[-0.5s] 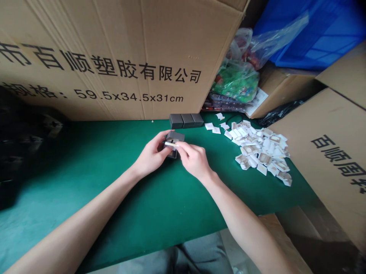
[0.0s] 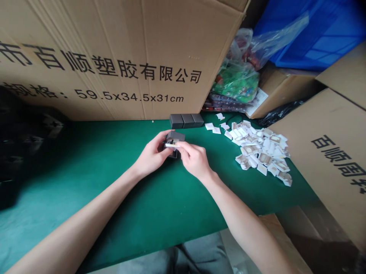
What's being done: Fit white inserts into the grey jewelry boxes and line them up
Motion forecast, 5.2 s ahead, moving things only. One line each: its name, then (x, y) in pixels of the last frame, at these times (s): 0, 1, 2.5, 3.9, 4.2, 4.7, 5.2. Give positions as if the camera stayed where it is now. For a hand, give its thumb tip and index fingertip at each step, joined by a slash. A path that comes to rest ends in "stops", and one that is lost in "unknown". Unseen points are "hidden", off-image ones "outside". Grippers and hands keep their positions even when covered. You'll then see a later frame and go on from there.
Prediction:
left hand: (175, 148)/(175, 132) (175, 148)/(176, 133) (174, 149)/(176, 133) (170, 147)/(174, 131) stops
right hand: (180, 147)/(173, 146) (179, 147)/(174, 149) (178, 148)/(173, 145) (174, 154)/(165, 145) (173, 153)/(165, 143) (172, 152)/(168, 140) (172, 150)/(169, 140)

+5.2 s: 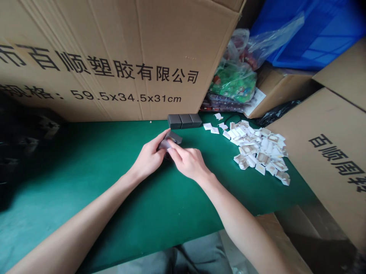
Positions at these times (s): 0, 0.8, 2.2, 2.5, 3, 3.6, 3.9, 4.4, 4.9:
white insert: (166, 144) (165, 144) (166, 143) (167, 140) (169, 144) (171, 149) stops
left hand: (166, 149)/(169, 129) (166, 149)/(171, 131) (161, 146)/(169, 130) (160, 141)/(164, 132) (168, 148)/(173, 140) stops
right hand: (170, 151)/(167, 141) (177, 154)/(166, 141) (173, 155)/(167, 139) (173, 153)/(166, 146) (177, 149)/(172, 139) stops

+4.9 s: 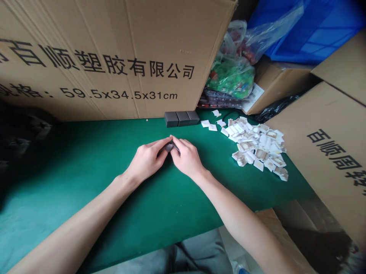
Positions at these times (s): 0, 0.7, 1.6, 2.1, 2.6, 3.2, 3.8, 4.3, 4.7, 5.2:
white insert: (169, 148) (168, 148) (169, 148) (169, 148) (169, 148) (169, 146) (167, 146) (165, 141) (167, 143) (166, 144)
left hand: (165, 149)/(173, 138) (164, 148)/(172, 138) (162, 148)/(172, 137) (163, 150)/(172, 137) (162, 150)/(172, 137) (161, 149)/(172, 135) (162, 148)/(170, 136) (159, 144)/(164, 132) (161, 146)/(166, 136) (161, 147)/(167, 137)
right hand: (175, 146)/(169, 136) (175, 146)/(170, 138) (177, 147)/(171, 137) (176, 149)/(170, 137) (177, 149)/(169, 137) (176, 147)/(170, 135) (173, 147)/(168, 135) (187, 135)/(180, 124) (197, 133)/(199, 123) (193, 131)/(199, 125)

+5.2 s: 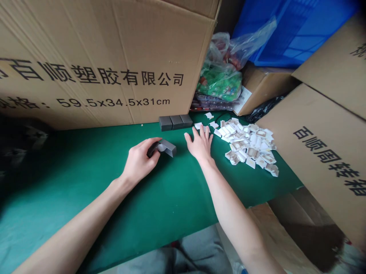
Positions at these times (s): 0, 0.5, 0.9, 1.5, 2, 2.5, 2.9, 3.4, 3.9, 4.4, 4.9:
grey hinged jewelry box: (162, 147) (162, 148) (163, 148) (155, 140) (152, 138) (151, 137) (152, 136) (153, 136) (153, 138) (157, 140) (159, 141)
white insert: (161, 148) (162, 149) (162, 148) (154, 140) (151, 139) (149, 139) (150, 137) (151, 138) (153, 138) (156, 141) (156, 142)
white insert: (198, 126) (198, 128) (192, 136) (177, 151) (172, 154) (170, 159) (168, 155) (164, 144) (165, 139) stops
left hand: (156, 151)/(162, 141) (157, 151)/(162, 141) (156, 151)/(162, 141) (152, 144)/(151, 137) (151, 141)/(150, 134) (151, 139)/(150, 136) (144, 133)/(150, 134) (147, 133)/(150, 135) (147, 136)/(151, 132) (153, 137)/(155, 134) (155, 139)/(157, 134)
right hand: (187, 134)/(192, 128) (190, 134)/(195, 130) (188, 135)/(189, 134) (172, 143)/(171, 141) (165, 157)/(163, 148) (167, 165)/(161, 155) (161, 160)/(161, 149) (169, 145)/(171, 148) (171, 142)/(170, 144) (170, 144)/(169, 146) (168, 145)/(167, 149)

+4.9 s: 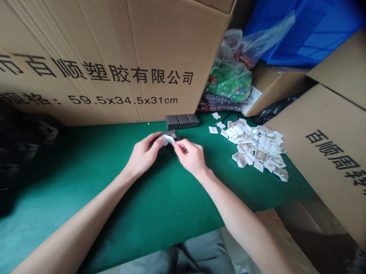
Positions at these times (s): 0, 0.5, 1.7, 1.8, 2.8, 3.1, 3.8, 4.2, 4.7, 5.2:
right hand: (174, 144)/(174, 148) (175, 144)/(174, 149) (172, 144)/(177, 133) (172, 144)/(177, 133) (170, 147)/(174, 134) (169, 147)/(171, 143) (171, 146)/(171, 142) (171, 145)/(171, 143) stops

